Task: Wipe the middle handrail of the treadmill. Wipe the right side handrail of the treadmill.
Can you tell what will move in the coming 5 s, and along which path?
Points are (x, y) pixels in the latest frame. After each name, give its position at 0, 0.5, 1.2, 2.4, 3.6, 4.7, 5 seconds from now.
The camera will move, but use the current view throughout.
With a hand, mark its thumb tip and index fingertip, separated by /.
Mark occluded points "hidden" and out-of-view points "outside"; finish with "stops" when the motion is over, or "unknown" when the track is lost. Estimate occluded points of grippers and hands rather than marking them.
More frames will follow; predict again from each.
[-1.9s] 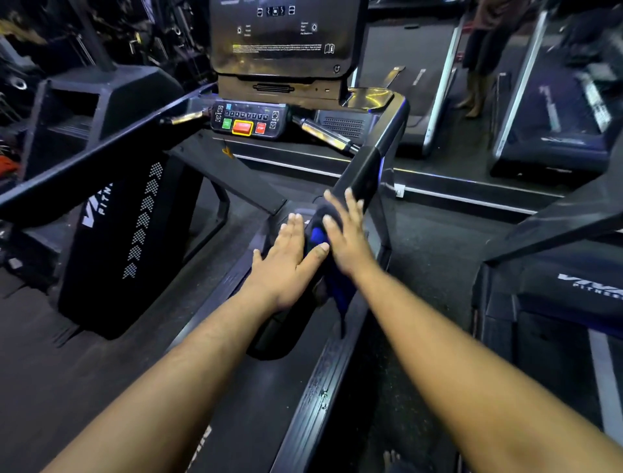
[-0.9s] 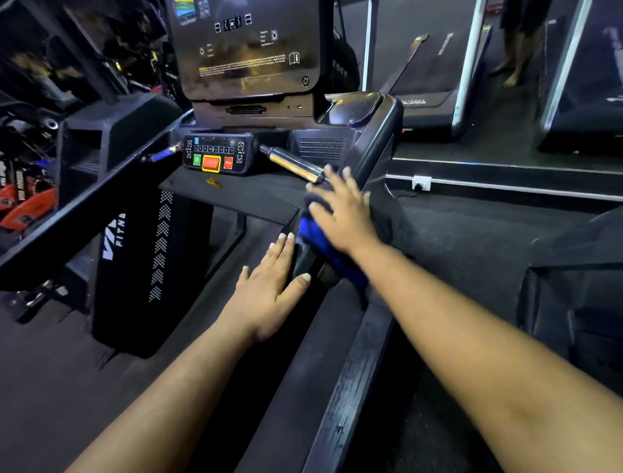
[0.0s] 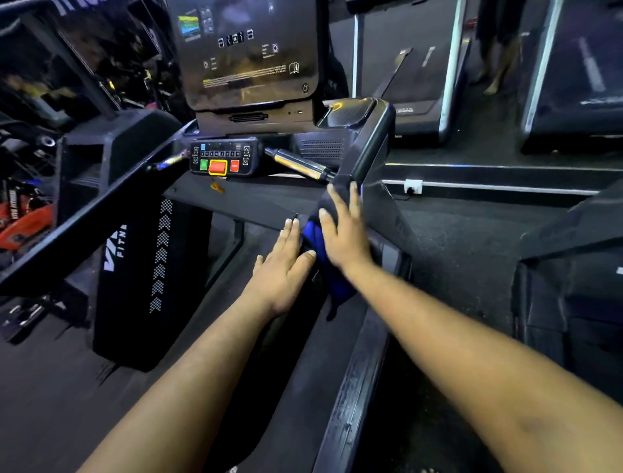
black and blue towel: (329, 242) (283, 300) outside outside outside outside outside
left hand: (314, 254)/(297, 221) (243, 359)/(231, 296) outside/(155, 447) outside outside outside outside
right hand: (320, 209)/(329, 188) (271, 281)/(267, 261) (251, 464)/(243, 443) outside outside outside outside

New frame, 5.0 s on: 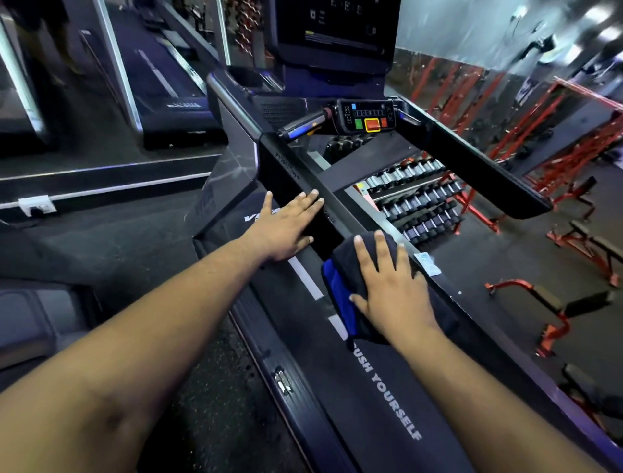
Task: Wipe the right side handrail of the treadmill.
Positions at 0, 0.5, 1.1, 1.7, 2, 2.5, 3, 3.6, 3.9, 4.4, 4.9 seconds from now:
black and blue towel: (365, 285) (344, 256) (309, 213) (307, 203) (306, 195) (306, 196) (279, 165) (285, 166) (310, 208) (302, 184) (316, 197)
left hand: (310, 236)/(319, 197) (286, 218)/(301, 178) (276, 184)/(291, 152) (296, 177)/(323, 163) (294, 174)/(329, 164) (269, 150)/(314, 150) (235, 119)/(291, 114) (236, 122)/(291, 123) (239, 126)/(293, 127) (244, 115)/(297, 113) (244, 119)/(302, 126)
right hand: (348, 286)/(364, 230) (333, 265)/(335, 213) (296, 218)/(299, 163) (289, 207)/(313, 169) (286, 188)/(320, 159) (310, 166)/(345, 177) (295, 148)/(317, 157) (288, 149)/(305, 180) (313, 202)/(318, 237) (314, 159)/(328, 175) (328, 178)/(345, 190)

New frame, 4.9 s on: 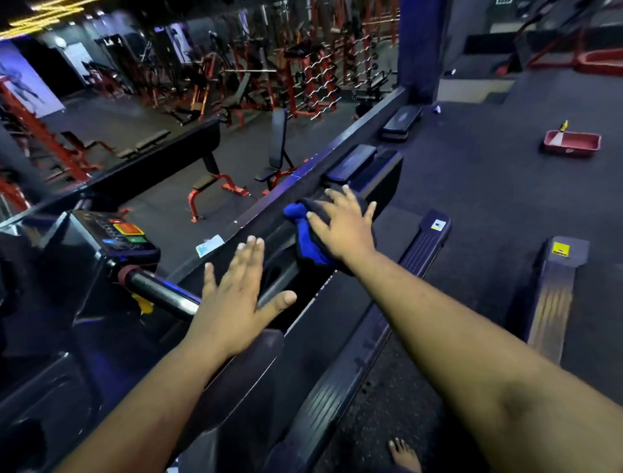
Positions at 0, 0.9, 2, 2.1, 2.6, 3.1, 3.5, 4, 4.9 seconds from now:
black and blue towel: (323, 232) (377, 170) (370, 193) (349, 213) (326, 237) (293, 277) (328, 248) (362, 209) (334, 215)
left hand: (290, 294)/(258, 237) (375, 221)/(350, 182) (354, 227)/(323, 189) (339, 246)/(307, 204) (305, 294)/(270, 235) (265, 313)/(233, 247) (275, 318)/(252, 255) (293, 321)/(267, 258) (294, 323)/(265, 256)
right hand: (310, 215)/(312, 204) (385, 152)/(395, 144) (370, 187)/(391, 183) (340, 214)/(360, 196) (308, 222)/(310, 210) (251, 279)/(256, 260) (322, 251)/(348, 243) (354, 214)/(370, 218) (325, 219)/(347, 202)

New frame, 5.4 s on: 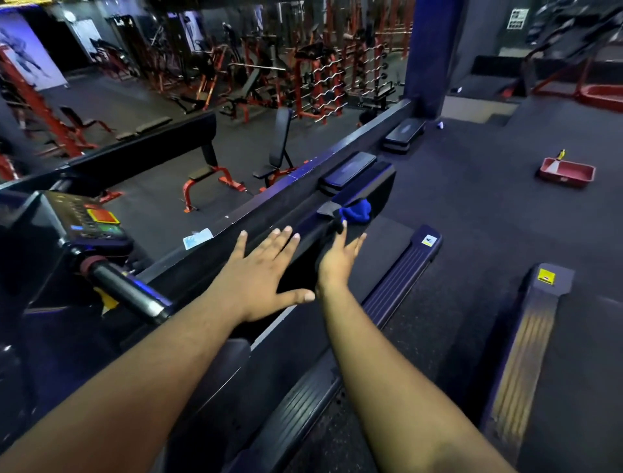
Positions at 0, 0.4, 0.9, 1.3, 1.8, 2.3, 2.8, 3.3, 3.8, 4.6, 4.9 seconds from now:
black and blue towel: (343, 222) (368, 193) (330, 208) (248, 291) (123, 390) outside outside (17, 438) outside outside outside
left hand: (314, 291)/(295, 230) (319, 286)/(298, 225) (312, 277)/(280, 217) (227, 358)/(185, 282) outside outside outside outside outside outside outside
right hand: (341, 225)/(360, 234) (365, 192)/(384, 192) (319, 199)/(325, 193) (216, 300)/(223, 268) (57, 429)/(80, 340) outside outside outside outside outside outside

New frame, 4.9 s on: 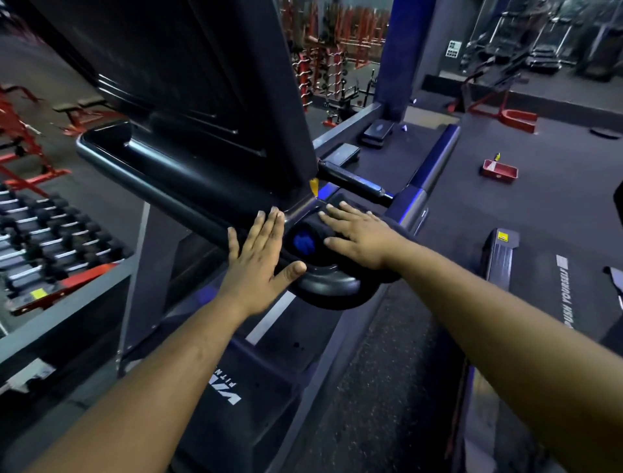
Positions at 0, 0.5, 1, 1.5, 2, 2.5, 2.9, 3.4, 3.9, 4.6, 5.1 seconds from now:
black and blue towel: (336, 242) (340, 230) (342, 249) (350, 231) (356, 244) (395, 204) (399, 201) (378, 192) (339, 177) (345, 178) (406, 214)
left hand: (305, 263)/(279, 212) (305, 261)/(280, 211) (302, 261)/(281, 211) (297, 258)/(279, 211) (326, 274)/(301, 213) (400, 243)/(359, 194) (408, 227)/(359, 192) (406, 226)/(358, 189) (402, 220)/(350, 187) (403, 218)/(349, 192) (407, 207)/(355, 173)
right hand: (326, 238)/(324, 206) (335, 228)/(339, 195) (318, 241)/(316, 238) (347, 241)/(347, 214) (350, 246)/(349, 218) (393, 203)/(398, 186) (404, 193)/(388, 180) (365, 193)/(368, 166) (342, 192)/(327, 157) (357, 190)/(334, 170) (392, 239)/(369, 217)

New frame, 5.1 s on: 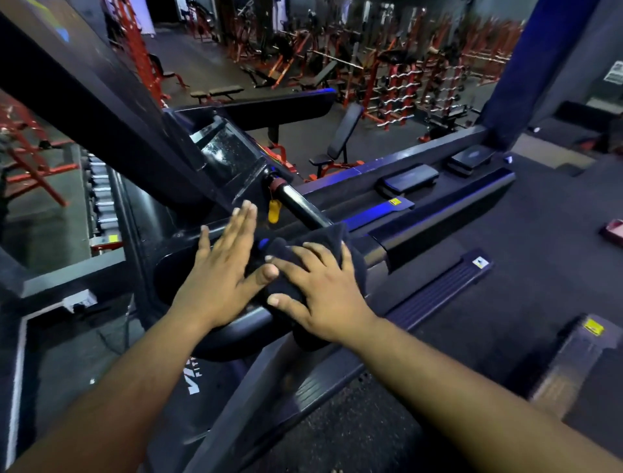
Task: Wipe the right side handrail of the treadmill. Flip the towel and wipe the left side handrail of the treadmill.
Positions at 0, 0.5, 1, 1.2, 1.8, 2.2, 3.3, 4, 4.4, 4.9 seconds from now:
black and blue towel: (316, 273) (286, 289) (321, 283) (386, 247) (440, 215) (477, 204) (595, 202) (564, 158) (508, 127) (448, 128)
left hand: (278, 268)/(253, 208) (271, 276)/(263, 215) (299, 300)/(290, 229) (332, 286)/(318, 221) (435, 240)/(407, 196) (483, 211)/(447, 181) outside (569, 131)/(578, 130) (502, 102)/(498, 103) (434, 108)/(438, 111)
right hand: (271, 300)/(271, 263) (249, 326)/(259, 289) (288, 301)/(292, 266) (368, 239)/(373, 220) (429, 195)/(427, 189) (469, 196)/(471, 182) outside (576, 150)/(580, 149) (530, 128)/(538, 130) (444, 111)/(448, 108)

